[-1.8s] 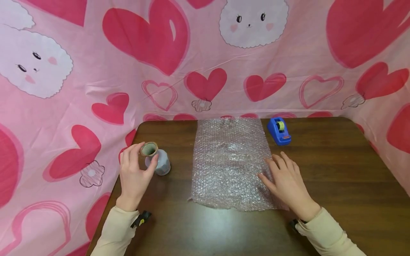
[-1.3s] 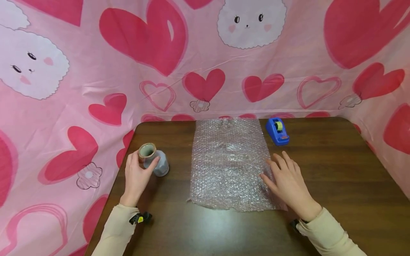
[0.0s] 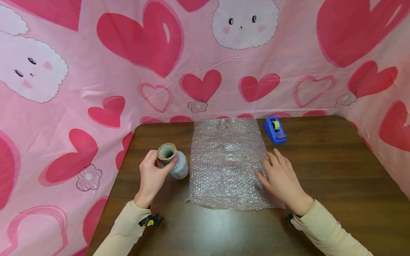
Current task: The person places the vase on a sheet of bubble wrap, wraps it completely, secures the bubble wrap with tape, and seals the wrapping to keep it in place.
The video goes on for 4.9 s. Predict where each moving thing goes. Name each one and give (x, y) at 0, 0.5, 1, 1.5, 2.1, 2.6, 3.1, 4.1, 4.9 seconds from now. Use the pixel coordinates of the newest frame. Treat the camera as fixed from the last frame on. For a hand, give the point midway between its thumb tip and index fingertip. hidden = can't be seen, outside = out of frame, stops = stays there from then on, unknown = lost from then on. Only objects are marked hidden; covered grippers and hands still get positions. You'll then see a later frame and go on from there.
pale blue ceramic vase: (176, 163) (199, 167) (218, 170) (224, 172) (230, 172) (232, 179) (233, 186) stops
left hand: (172, 158) (198, 161) (217, 163) (218, 159) (212, 155) (227, 179) (226, 188) (230, 193) (233, 192)
right hand: (261, 170) (241, 175) (228, 178) (229, 179) (238, 180) (241, 183) (242, 190) stops

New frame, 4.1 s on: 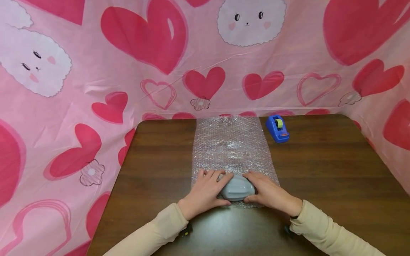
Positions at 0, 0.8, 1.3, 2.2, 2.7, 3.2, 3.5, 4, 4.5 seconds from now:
pale blue ceramic vase: (235, 188) (236, 186) (235, 185) (234, 185) (234, 184) (233, 182) (234, 181) (235, 178) (235, 175)
left hand: (232, 190) (235, 189) (234, 193) (233, 186) (234, 188) (232, 183) (234, 182) (236, 179) (235, 176)
right hand: (242, 190) (243, 189) (242, 186) (237, 188) (238, 184) (237, 182) (238, 181) (237, 178) (240, 176)

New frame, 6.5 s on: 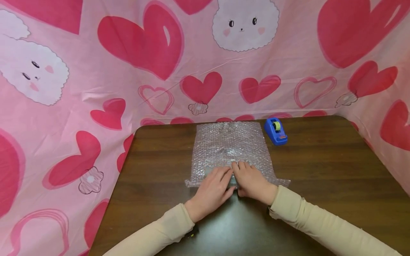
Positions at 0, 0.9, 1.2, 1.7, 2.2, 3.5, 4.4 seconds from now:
right hand: (237, 181) (236, 182) (236, 182) (237, 179) (236, 171) (238, 181) (237, 183)

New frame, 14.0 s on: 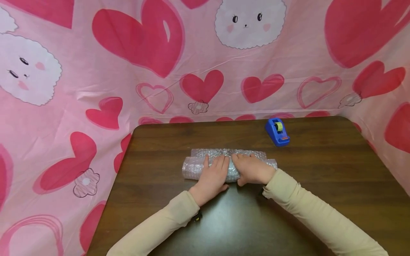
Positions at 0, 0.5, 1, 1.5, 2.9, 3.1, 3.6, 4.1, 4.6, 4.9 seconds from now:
right hand: (237, 174) (235, 167) (237, 170) (235, 174) (236, 173) (237, 171) (235, 164) (236, 168) (236, 170) (236, 172)

